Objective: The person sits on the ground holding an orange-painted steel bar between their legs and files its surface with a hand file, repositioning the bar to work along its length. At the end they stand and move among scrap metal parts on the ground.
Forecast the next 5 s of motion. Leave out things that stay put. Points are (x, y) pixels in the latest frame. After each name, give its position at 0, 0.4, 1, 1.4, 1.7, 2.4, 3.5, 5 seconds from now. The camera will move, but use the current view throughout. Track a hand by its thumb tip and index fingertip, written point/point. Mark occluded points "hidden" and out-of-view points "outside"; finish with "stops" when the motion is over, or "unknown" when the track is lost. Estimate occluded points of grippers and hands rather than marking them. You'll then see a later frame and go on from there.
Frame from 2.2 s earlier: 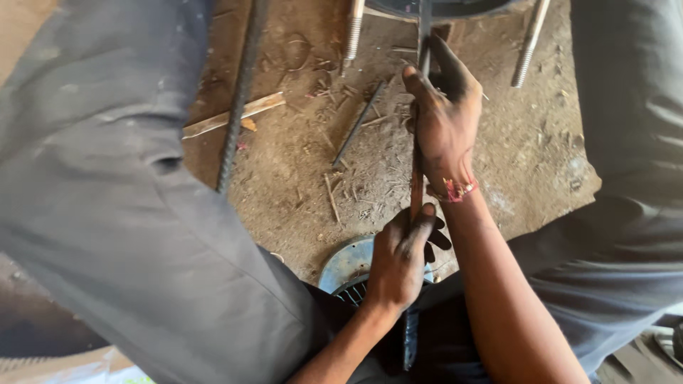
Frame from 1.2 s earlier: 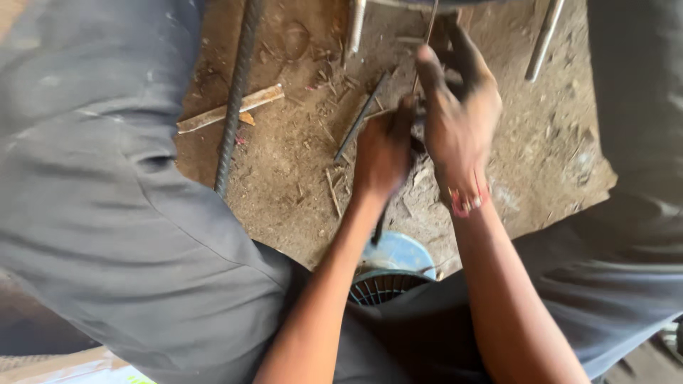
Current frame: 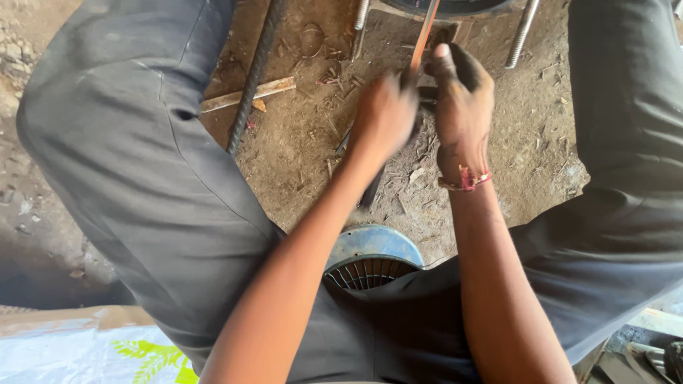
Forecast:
orange hacksaw blade with black taped handle: (418, 55) (418, 40) (401, 145) (390, 150) (391, 149) (426, 42) (396, 153) (397, 149)
left hand: (421, 55)/(409, 93) (431, 22)/(426, 33) (389, 231)/(385, 233) (370, 241)/(366, 230) (368, 237)/(363, 223) (432, 37)/(424, 29) (366, 270)/(363, 249) (367, 247)/(363, 238)
right hand: (442, 48)/(439, 42) (470, 28)/(450, 33) (402, 79)/(448, 20) (400, 80)/(440, 22) (399, 85)/(439, 27) (448, 26)/(435, 24) (409, 85)/(438, 56) (415, 71)/(441, 52)

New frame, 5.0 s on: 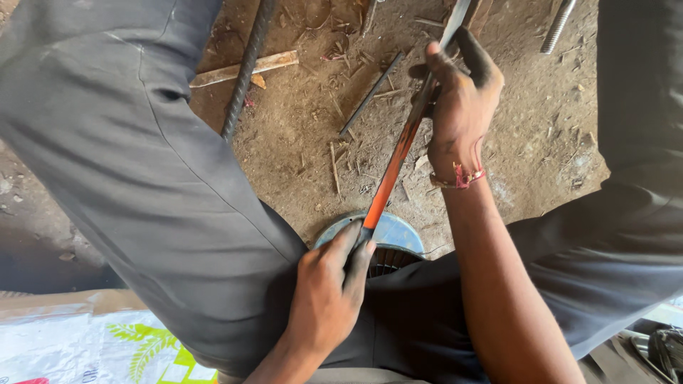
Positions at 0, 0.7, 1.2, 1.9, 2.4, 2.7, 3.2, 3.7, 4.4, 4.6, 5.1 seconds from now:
orange hacksaw blade with black taped handle: (408, 133) (472, 9) (412, 110) (412, 112) (422, 84) (408, 99) (421, 135) (423, 162) (433, 152) (438, 159) (448, 174)
left hand: (373, 238)/(368, 227) outside (383, 210)/(380, 189) (369, 219)/(364, 199) (395, 168)/(388, 150) (384, 177)/(379, 166) (406, 223)/(400, 202) (425, 200)/(425, 233) (430, 219)/(429, 236) (433, 220)/(434, 238) (440, 233)/(435, 254)
right hand: (433, 46)/(461, 26) (500, 27)/(470, 31) (429, 48)/outside (438, 55)/(468, 8) outside (421, 11)/outside (424, 44)/(442, 33) (432, 77)/(459, 44) (438, 103)/(465, 61) (441, 113)/(466, 77) (456, 119)/(482, 90)

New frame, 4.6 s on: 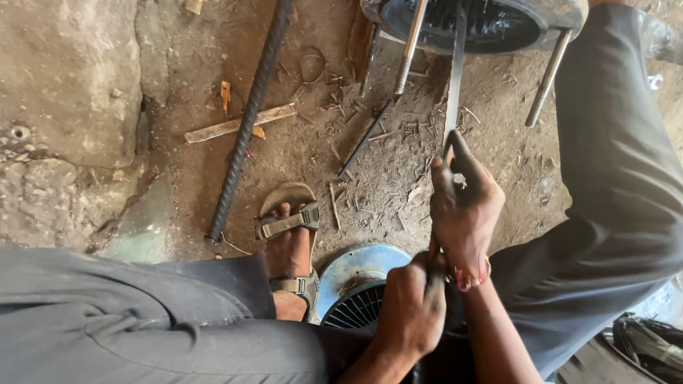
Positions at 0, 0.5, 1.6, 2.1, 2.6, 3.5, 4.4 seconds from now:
orange hacksaw blade with black taped handle: (440, 203) (450, 217) (445, 218) (424, 193) (400, 112) (378, 68) (415, 176)
cylindrical motor housing with studs: (475, 17) (475, 17) (475, 17) (475, 17) (475, 17) outside outside
left hand: (440, 258)/(441, 272) (449, 270)/(445, 288) (447, 261)/(442, 285) (409, 271)/(407, 280) (378, 193)/(373, 207) (355, 149)/(346, 171) (389, 274)/(383, 282)
right hand: (439, 164)/(458, 132) (454, 170)/(472, 143) (452, 168)/(466, 139) (439, 137)/(456, 107) (436, 106)/(456, 91) (426, 100)/(427, 92) (411, 130)/(459, 76)

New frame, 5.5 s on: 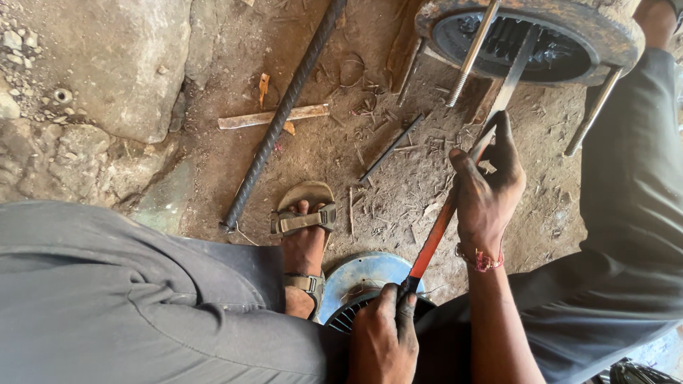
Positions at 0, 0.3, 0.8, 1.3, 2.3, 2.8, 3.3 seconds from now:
orange hacksaw blade with black taped handle: (451, 203) (448, 197) (468, 156) (493, 48) hidden hidden outside
left hand: (412, 293)/(404, 297) (409, 292)/(398, 289) (424, 256)/(417, 244) (465, 111)/(460, 104) unknown
right hand: (457, 156)/(505, 110) (457, 151)/(503, 110) (482, 91)/(516, 61) (492, 129)/(476, 124) (510, 150)/(519, 121) unknown

